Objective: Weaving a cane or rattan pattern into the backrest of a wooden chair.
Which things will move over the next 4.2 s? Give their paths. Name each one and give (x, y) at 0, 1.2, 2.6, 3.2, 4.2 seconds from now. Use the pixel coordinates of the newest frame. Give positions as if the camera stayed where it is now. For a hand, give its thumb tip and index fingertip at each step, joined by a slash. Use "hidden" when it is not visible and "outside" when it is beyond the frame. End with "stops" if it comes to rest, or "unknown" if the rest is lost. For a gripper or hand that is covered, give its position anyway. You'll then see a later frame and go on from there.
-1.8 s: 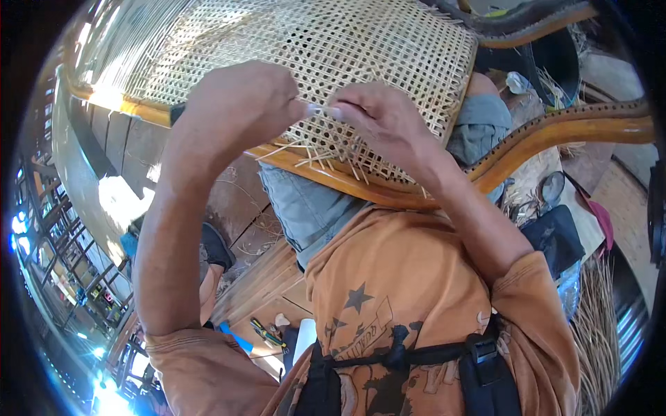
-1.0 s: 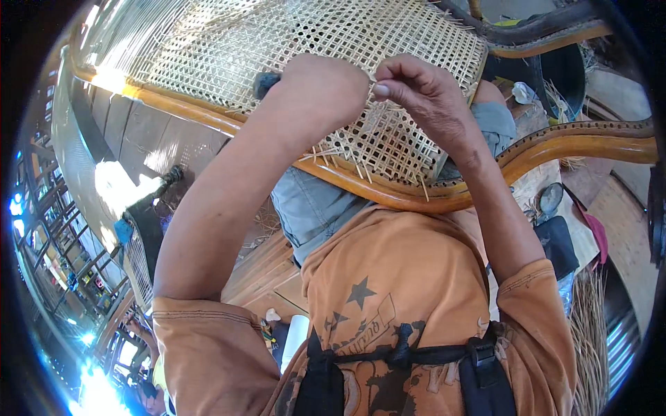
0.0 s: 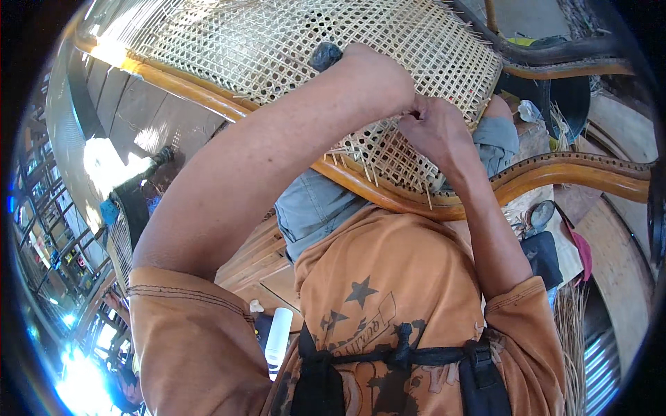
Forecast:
small knife with dark wrapped handle: (328, 57) (390, 94) (242, 173) (348, 91) (293, 91)
thin cane strand: hidden (388, 112) (302, 149) (382, 109) hidden
left hand: (377, 105)/(376, 102) (378, 112)/(359, 102) (266, 188)/(259, 193) (347, 92)/(321, 97) (360, 110)/(355, 109)
right hand: (405, 118)/(404, 109) (397, 115)/(398, 106) (364, 120)/(362, 110) (393, 114)/(390, 118) (401, 128)/(406, 134)

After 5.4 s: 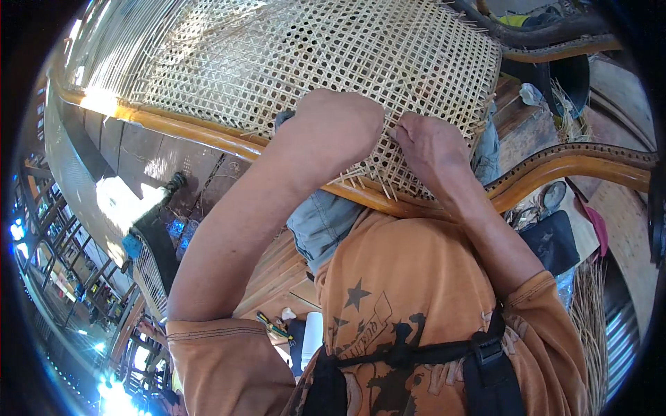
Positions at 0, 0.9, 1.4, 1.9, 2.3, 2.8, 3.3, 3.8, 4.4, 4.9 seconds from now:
small knife with dark wrapped handle: (285, 121) (327, 157) (280, 112) (288, 121) (283, 124) (275, 117) (280, 155) (243, 192) (232, 206) (245, 149)
thin cane strand: hidden (343, 142) hidden hidden hidden (379, 134) (324, 146) (288, 170) (252, 187) (371, 136)
left hand: (363, 134)/(354, 131) (310, 147)/(293, 153) (350, 129)/(348, 126) (352, 139)/(346, 142) (357, 132)/(350, 133) (356, 128)/(340, 124) (275, 159)/(252, 169) (245, 193)/(227, 212) (234, 196)/(215, 219) (332, 133)/(314, 140)
right hand: (403, 130)/(406, 137) (361, 131)/(362, 130) (394, 137)/(401, 141) (394, 142)/(400, 145) (383, 140)/(387, 141) (388, 136)/(386, 129) (402, 140)/(404, 133) (333, 137)/(336, 127) (264, 180)/(269, 173) (386, 138)/(394, 138)

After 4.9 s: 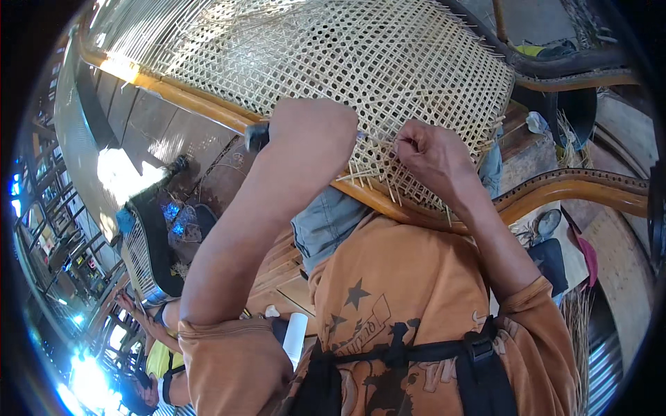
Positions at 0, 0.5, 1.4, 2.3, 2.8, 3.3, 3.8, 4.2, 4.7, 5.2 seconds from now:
small knife with dark wrapped handle: (259, 136) (297, 126) (236, 138) (245, 142) (283, 119) (270, 135) (286, 117) (268, 121) (276, 154) (277, 138)
thin cane strand: (381, 141) (374, 142) (362, 142) (372, 150) hidden hidden hidden (364, 151) (311, 148) (330, 149)
left hand: (346, 133)/(326, 137) (357, 149)/(354, 145) (335, 136)/(309, 132) (338, 136)/(326, 134) (347, 142)/(339, 143) (337, 145)/(336, 148) (345, 145)/(341, 142) (346, 140)/(332, 135) (277, 151)/(248, 158) (294, 139)/(256, 150)
right hand: (396, 145)/(402, 147) (388, 147)/(395, 152) (386, 145)/(388, 140) (384, 146)/(390, 154) (384, 151)/(390, 155) (383, 148)/(391, 154) (378, 148)/(385, 152) (375, 152)/(380, 153) (377, 142)/(370, 139) (350, 142)/(352, 147)

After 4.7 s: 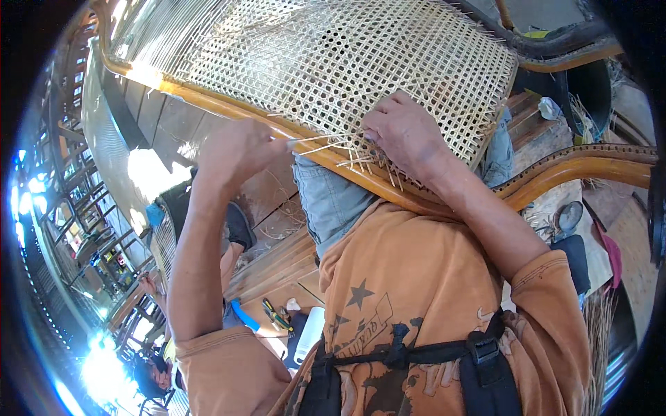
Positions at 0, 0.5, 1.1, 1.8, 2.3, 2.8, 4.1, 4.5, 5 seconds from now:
small knife with dark wrapped handle: (285, 144) (281, 128) (276, 104) (266, 124) (293, 148) (266, 144) (303, 149) (285, 161) (280, 201)
thin cane strand: (317, 137) (328, 136) hidden hidden (320, 141) (314, 144) (333, 142) (316, 143) (323, 149)
left hand: (285, 141)/(261, 148) (295, 128)/(263, 139) (332, 124)/(325, 126) (336, 133)/(325, 134) (287, 150)/(263, 153) (278, 144)/(266, 155) (316, 147)/(298, 149) (298, 160)/(282, 165) (292, 199)/(291, 208)
right hand: (380, 131)/(374, 128) (345, 127)/(350, 134) (367, 138)/(371, 140) (364, 137)/(369, 136) (375, 133)/(367, 130) (407, 104)/(407, 101) (439, 119)/(440, 114) (448, 116)/(448, 113) (538, 186)/(538, 183)

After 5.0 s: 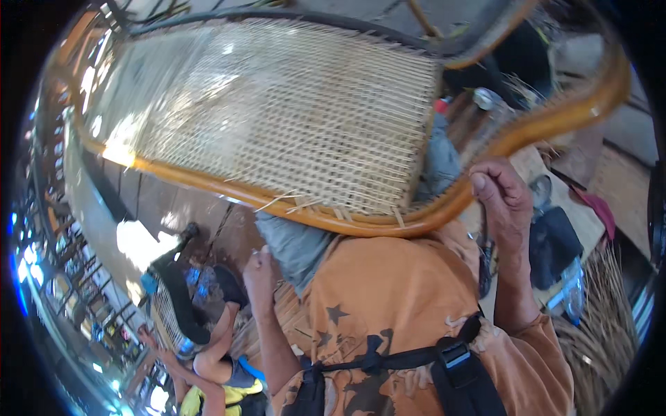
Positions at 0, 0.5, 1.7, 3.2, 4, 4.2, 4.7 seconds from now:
small knife with dark wrapped handle: (256, 256) hidden (373, 182) (371, 176) (372, 188) (367, 191) (442, 145)
wooden chair with woven cane backrest: (265, 114) (265, 114) (269, 126) (266, 133) (258, 131) (262, 118) (269, 106)
left hand: (266, 251)/(268, 260) (243, 236)/(250, 241) (359, 218)/(354, 207) (364, 210)/(358, 182) (339, 215)/(334, 189) (316, 178)/(312, 158) (330, 170)/(327, 164)
right hand: (474, 176)/(473, 173) (495, 212)/(496, 211) (374, 187)/(377, 182) (373, 177)/(389, 184) (372, 195)/(379, 198) (358, 177)/(361, 193) (441, 160)/(445, 149)

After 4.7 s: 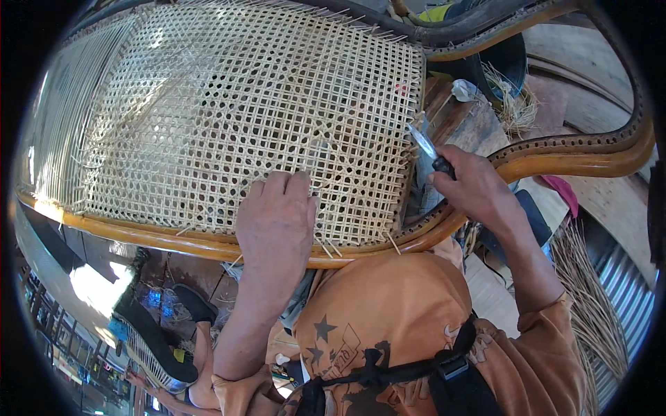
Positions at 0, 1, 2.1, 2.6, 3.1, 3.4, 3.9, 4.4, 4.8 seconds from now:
small knife with dark wrapped handle: (435, 157) (452, 113) hidden (554, 211) (432, 104) (444, 128) (432, 112) (426, 103) (425, 105)
wooden chair with woven cane backrest: (219, 120) (237, 110) (237, 110) (237, 110) (188, 116) (180, 125) (188, 125) (180, 138) (169, 151)
right hand: (435, 176)/(436, 159) (440, 112)/(432, 103) (478, 173)/(479, 172) (559, 194)/(545, 202) (439, 106)/(443, 103) (447, 127)/(453, 129) (438, 118)/(441, 115) (424, 119)/(443, 117) (423, 118)/(438, 115)

